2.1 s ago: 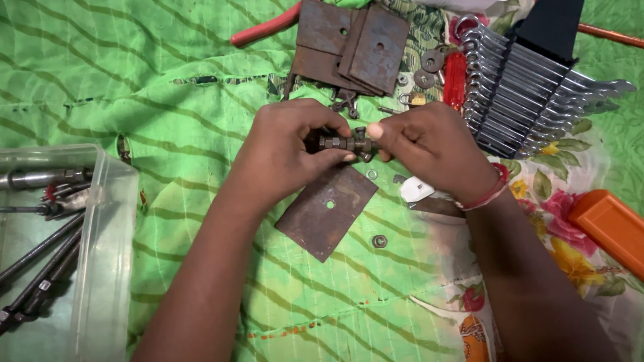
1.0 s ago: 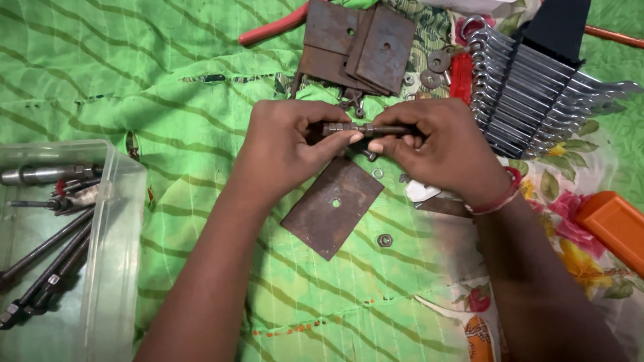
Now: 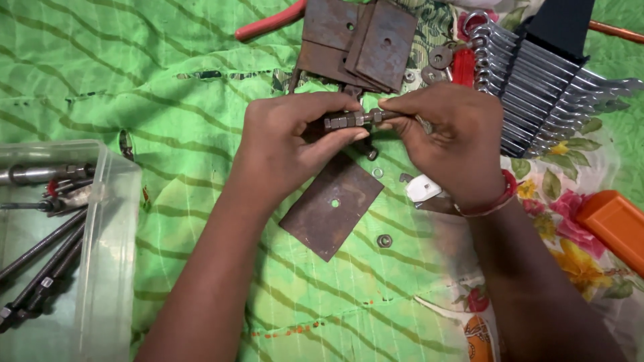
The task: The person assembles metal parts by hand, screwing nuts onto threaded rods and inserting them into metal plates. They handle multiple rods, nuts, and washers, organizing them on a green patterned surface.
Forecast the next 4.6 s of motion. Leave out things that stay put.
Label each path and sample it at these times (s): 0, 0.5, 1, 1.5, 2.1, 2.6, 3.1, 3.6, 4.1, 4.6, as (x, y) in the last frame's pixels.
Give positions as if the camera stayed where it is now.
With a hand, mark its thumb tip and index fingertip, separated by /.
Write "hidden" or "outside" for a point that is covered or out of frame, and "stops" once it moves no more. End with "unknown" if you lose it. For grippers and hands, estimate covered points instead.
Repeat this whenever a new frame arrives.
threaded rod with hex nuts: (373, 118) (371, 123) (369, 121) (373, 124) (375, 135) (373, 135) (377, 137) (378, 138) (367, 137) (369, 131)
left hand: (363, 134)/(350, 102) (362, 134)/(350, 106) (356, 129)/(346, 92) (358, 134)/(345, 108) (364, 146)/(349, 120) (367, 149)/(351, 123) (369, 151)/(351, 125) (370, 152)/(351, 128) (368, 148)/(361, 121) (363, 139)/(361, 117)
right hand: (383, 117)/(386, 102) (381, 119)/(383, 111) (371, 135)/(379, 111) (379, 121)/(389, 125) (383, 119)/(402, 142) (383, 131)/(414, 153) (386, 116)/(409, 149) (388, 120)/(398, 153) (375, 139)/(404, 152) (378, 136)/(381, 154)

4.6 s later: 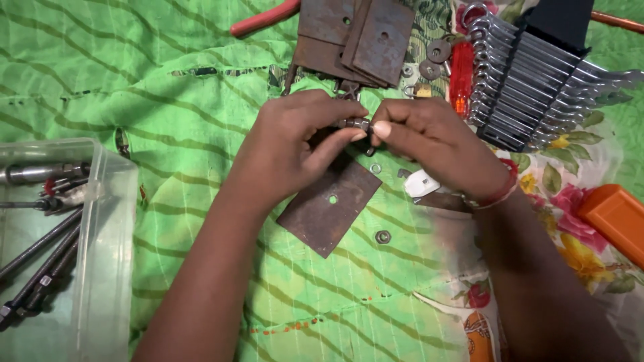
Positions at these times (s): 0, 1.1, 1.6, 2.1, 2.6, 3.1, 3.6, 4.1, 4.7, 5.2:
threaded rod with hex nuts: (366, 126) (359, 133) (353, 135) (362, 129) (364, 127) (357, 133) (352, 122) (354, 120) (321, 185) outside
left hand: (360, 134)/(358, 112) (354, 145)/(351, 116) (362, 142)/(344, 126) (366, 154)/(349, 103) (361, 140)/(353, 111) (354, 145)/(347, 117) (342, 121)/(342, 105) (344, 115)/(334, 118) (253, 38)/(281, 35) (258, 20)/(288, 25)
right hand: (375, 131)/(379, 150) (365, 136)/(375, 149) (360, 139)/(361, 130) (365, 135)/(368, 123) (364, 136)/(369, 123) (366, 144)/(362, 154) (363, 127)/(354, 121) (362, 129)/(355, 121) (317, 207)/(303, 191) outside

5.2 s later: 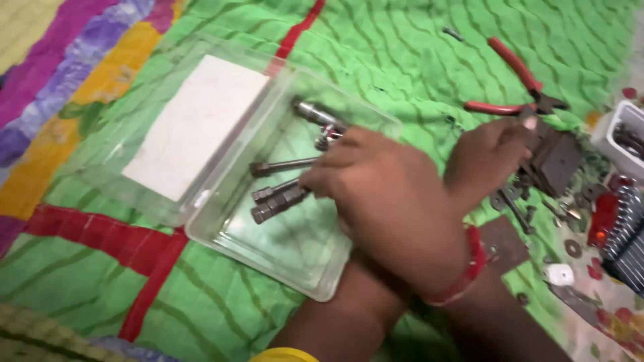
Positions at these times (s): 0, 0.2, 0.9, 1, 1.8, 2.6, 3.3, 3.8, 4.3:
threaded rod with hex nuts: (292, 198) (300, 209) (287, 190) (283, 187) (297, 192) stops
long thin bolt: (515, 210) (515, 210) (515, 210) (515, 210) (515, 210) (515, 210) (522, 208) (570, 180) (494, 111)
left hand: (532, 125)/(529, 134) (535, 120)/(530, 139) (543, 127)/(534, 143) (544, 128)/(532, 147) (531, 131)/(529, 139) (503, 120)/(506, 127) (536, 131)/(532, 142) (564, 179)/(536, 184) (530, 119)/(531, 95)
right hand: (340, 190)/(310, 183) (328, 196)/(316, 197) (298, 197)/(317, 164) (290, 195)/(316, 164) (614, 179)/(613, 165) (547, 248)/(560, 219) (566, 248)/(567, 227) (583, 221)/(564, 221) (550, 227)/(551, 208)

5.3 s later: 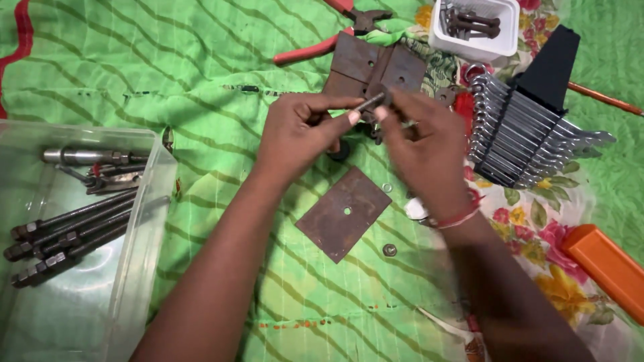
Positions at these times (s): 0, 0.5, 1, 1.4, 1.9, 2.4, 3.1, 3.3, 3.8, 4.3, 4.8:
long thin bolt: (356, 112) (315, 92) (320, 80) (341, 99) (338, 108) (340, 94) (279, 76) (288, 75) (323, 95) (334, 106) (337, 115)
flat metal washer: (383, 97) (415, 135) (443, 170) stops
flat metal washer: (332, 131) (332, 131) (337, 107) (372, 82) (353, 95) (323, 100) (281, 107) (289, 111) (309, 123) (314, 127) (317, 132)
left hand: (353, 119)/(358, 99) (318, 83)/(321, 70) (310, 85)/(317, 69) (336, 108)/(340, 92) (339, 111)/(339, 91) (330, 100)/(332, 108) (273, 67)/(289, 74) (292, 78)/(299, 72) (310, 122)/(335, 92) (316, 124)/(340, 94) (322, 122)/(346, 96)
right hand: (382, 113)/(385, 90) (362, 120)/(361, 93) (346, 113)/(344, 97) (379, 90)/(376, 73) (362, 106)/(352, 85) (344, 129)/(334, 90) (342, 172)/(331, 153) (343, 149)/(334, 134) (388, 107)/(381, 79) (403, 95)/(392, 80) (392, 96)/(391, 72)

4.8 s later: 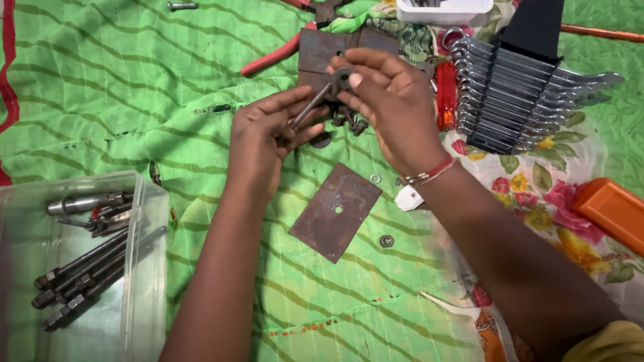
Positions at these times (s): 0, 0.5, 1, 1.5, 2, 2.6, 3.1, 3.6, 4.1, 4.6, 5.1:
long thin bolt: (308, 110) (311, 102) (302, 104) (295, 114) (292, 107) (230, 98) (311, 99) (310, 101) (294, 110) (296, 104) (284, 95)
flat metal washer: (289, 132) (288, 129) (285, 130) (281, 135) (265, 133) (246, 131) hidden hidden hidden hidden hidden
flat metal washer: (335, 85) (291, 126) (287, 128) (284, 133) (266, 132) (245, 129) hidden hidden hidden hidden hidden
flat metal washer: (345, 78) (358, 63) (320, 74) (301, 106) (273, 117) (245, 127) hidden hidden hidden hidden hidden
flat metal washer: (321, 139) (321, 139) (321, 139) (321, 139) (321, 139) (318, 138) (355, 61) (331, 69) (313, 80) (289, 118) hidden
left hand: (289, 122)/(309, 89) (285, 127)/(303, 75) (280, 127)/(300, 78) (263, 113)/(287, 76) (232, 86)/(281, 86) (221, 86)/(250, 72) (307, 100)/(317, 76) (304, 104)/(313, 84) (274, 87)/(294, 73) (269, 84)/(289, 92) (271, 87)/(290, 101)
right hand: (356, 80)/(350, 55) (365, 64)/(364, 40) (336, 102)/(324, 48) (328, 150)/(283, 86) (301, 206)/(235, 140) (323, 150)/(311, 129) (382, 63)/(358, 50) (358, 97)/(333, 69) (332, 102)/(321, 63) (320, 168)/(283, 110) (311, 175)/(281, 150)

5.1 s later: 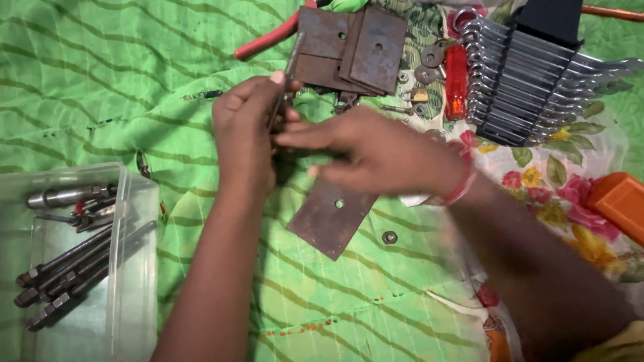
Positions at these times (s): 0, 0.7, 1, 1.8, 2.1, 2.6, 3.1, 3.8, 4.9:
long thin bolt: (287, 80) (306, 84) (310, 82) (294, 90) (289, 91) (282, 88) (280, 67) (298, 77) (287, 116)
flat metal washer: (433, 55) (413, 32) (345, 55) (317, 55) (281, 103) hidden hidden hidden hidden
flat metal washer: (425, 73) (425, 73) (425, 73) (425, 73) (425, 73) (425, 73) (425, 73) (384, 50) (311, 90)
left hand: (272, 71)/(293, 86) (295, 89)/(308, 90) (295, 90)/(308, 90) (279, 90)/(288, 63) (249, 70)/(277, 63) (261, 64)/(288, 84) (273, 73)/(292, 77) (290, 80)/(308, 88) (236, 60)/(259, 47)
right hand: (315, 170)/(283, 142) (428, 34)/(421, 24) (369, 58)/(348, 37) (345, 104)/(328, 38) (322, 155)/(285, 131) (300, 184)/(277, 113) (433, 77)/(418, 51) (388, 54)/(381, 39) (319, 132)/(298, 67)

